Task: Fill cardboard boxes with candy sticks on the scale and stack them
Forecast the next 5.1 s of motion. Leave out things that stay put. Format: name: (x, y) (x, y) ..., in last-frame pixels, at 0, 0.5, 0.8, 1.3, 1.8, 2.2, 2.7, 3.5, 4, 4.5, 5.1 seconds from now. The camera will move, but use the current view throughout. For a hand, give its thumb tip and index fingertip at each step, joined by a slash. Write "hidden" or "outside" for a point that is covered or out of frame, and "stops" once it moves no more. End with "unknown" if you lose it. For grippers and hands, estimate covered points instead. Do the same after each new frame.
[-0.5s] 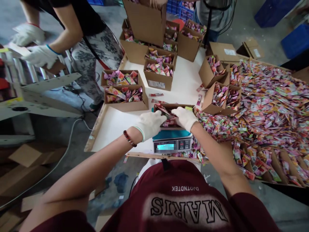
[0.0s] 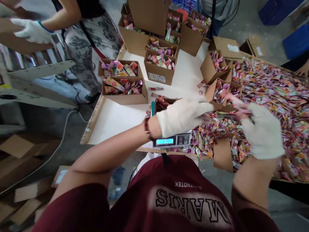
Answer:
small bunch of candy sticks: hidden hidden hidden hidden hidden hidden (183, 107) (209, 108) (224, 116) (196, 104) hidden
left hand: (200, 115)/(204, 111) (168, 109)/(169, 111) (187, 103)/(188, 105) (164, 103)/(165, 103) (155, 109)/(157, 109) (170, 111)/(173, 112) (175, 102)/(173, 104) (169, 103)/(169, 104) (159, 105)/(159, 108) (169, 106)/(168, 106) (169, 106)/(170, 108)
right hand: (237, 114)/(237, 106) (175, 115)/(173, 110) (199, 111)/(192, 110) (214, 111)/(212, 107) (206, 111)/(205, 112) (187, 106)/(187, 107) (184, 112)/(183, 110) (209, 112)/(209, 109) (230, 113)/(230, 114) (203, 109)/(207, 100) (225, 109)/(231, 102)

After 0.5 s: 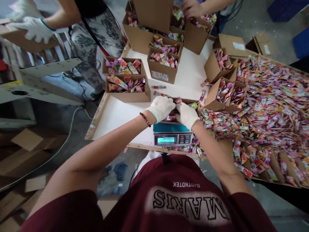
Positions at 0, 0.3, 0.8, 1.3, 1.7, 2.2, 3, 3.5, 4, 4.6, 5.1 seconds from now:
small bunch of candy sticks: hidden hidden hidden hidden hidden (185, 106) (212, 107) (227, 117) (198, 103) hidden hidden
left hand: (169, 108)/(171, 110) (189, 102)/(189, 104) (165, 102)/(166, 101) (156, 107)/(158, 107) (172, 109)/(175, 110) (176, 101)/(175, 102) (170, 102)/(171, 103) (160, 104)/(160, 107) (170, 104)/(170, 105) (171, 104)/(171, 107) (192, 123)/(192, 122)
right hand: (177, 114)/(175, 109) (201, 111)/(193, 109) (216, 111)/(215, 106) (209, 111)/(207, 112) (189, 106)/(189, 106) (186, 111)/(185, 109) (211, 111)/(211, 109) (233, 113)/(233, 115) (205, 109)/(209, 100) (228, 109)/(235, 102) (223, 110)/(225, 108)

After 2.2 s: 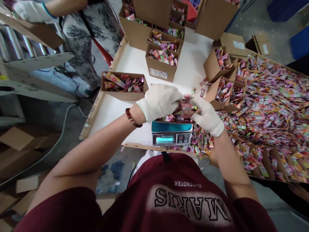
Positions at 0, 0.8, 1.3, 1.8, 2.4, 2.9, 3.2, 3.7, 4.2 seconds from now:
open cardboard box of candy sticks: (178, 111) (178, 111) (178, 111) (178, 111) (178, 111) (178, 111) (178, 111) (139, 108) (106, 105)
open cardboard box of candy sticks: (237, 96) (237, 96) (237, 96) (237, 96) (237, 96) (234, 98) (239, 97) (245, 71) (174, 102)
small bunch of candy sticks: (186, 106) (214, 108) (228, 117) (199, 104) hidden hidden hidden hidden hidden
left hand: (177, 101)/(176, 102) (171, 102)/(172, 103) (161, 104)/(160, 107) (171, 105)/(171, 105) (172, 105)/(172, 107) (192, 123)/(192, 122) (204, 131)/(207, 122) unknown
right hand: (187, 112)/(186, 110) (213, 112)/(213, 110) (234, 114)/(234, 116) (207, 110)/(211, 100) (227, 109)/(234, 102) (222, 110)/(224, 108) (231, 109)/(230, 107) (228, 117)/(217, 115) (193, 129)/(187, 127)

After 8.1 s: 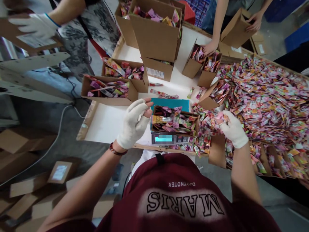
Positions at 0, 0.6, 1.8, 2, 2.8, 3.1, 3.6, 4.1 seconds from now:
open cardboard box of candy sticks: (175, 121) (175, 121) (149, 121) (105, 117) (105, 94) (109, 97) stops
open cardboard box of candy sticks: (216, 94) (216, 94) (210, 99) (221, 98) (172, 114) (174, 112) stops
left hand: (151, 112)/(154, 105) (168, 113)/(172, 107) (151, 135)/(158, 133) (115, 132)/(121, 131) (119, 103)/(116, 106) (119, 120)/(116, 114) (149, 113)/(149, 110) (162, 118)/(162, 114)
right hand: (217, 120)/(218, 117) (217, 127)/(214, 123) (208, 97)/(209, 99) (223, 101)/(221, 102) (188, 127)/(184, 117) unknown

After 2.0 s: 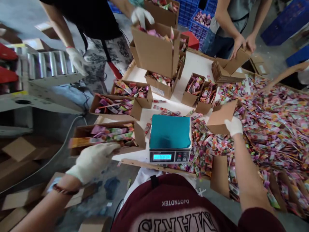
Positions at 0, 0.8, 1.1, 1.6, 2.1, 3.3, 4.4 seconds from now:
open cardboard box of candy sticks: (107, 137) (112, 113) stops
open cardboard box of candy sticks: (223, 117) (172, 134) (174, 133) stops
left hand: (115, 151)/(121, 149) (123, 121)/(120, 123) (120, 137)/(119, 132) (148, 134)/(149, 130) (161, 139)/(162, 135) (154, 142)/(157, 136) (140, 146)/(142, 139)
right hand: (225, 120)/(224, 121) (188, 149)/(184, 138) unknown

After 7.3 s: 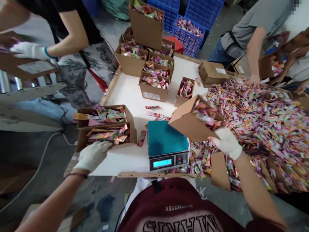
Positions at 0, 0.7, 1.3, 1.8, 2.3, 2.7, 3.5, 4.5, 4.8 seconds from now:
open cardboard box of candy sticks: (106, 137) (125, 117) (125, 117) (125, 117) (125, 117) (125, 117) (125, 117) hidden hidden
open cardboard box of candy sticks: (197, 120) (178, 137) stops
left hand: (111, 146)/(112, 148) (126, 145)/(122, 142) (158, 143)/(159, 139) (175, 140)/(174, 136) (153, 151)/(157, 143) (153, 148)/(156, 141) (144, 157)/(147, 150) (153, 157)/(155, 151) (154, 152)/(156, 148)

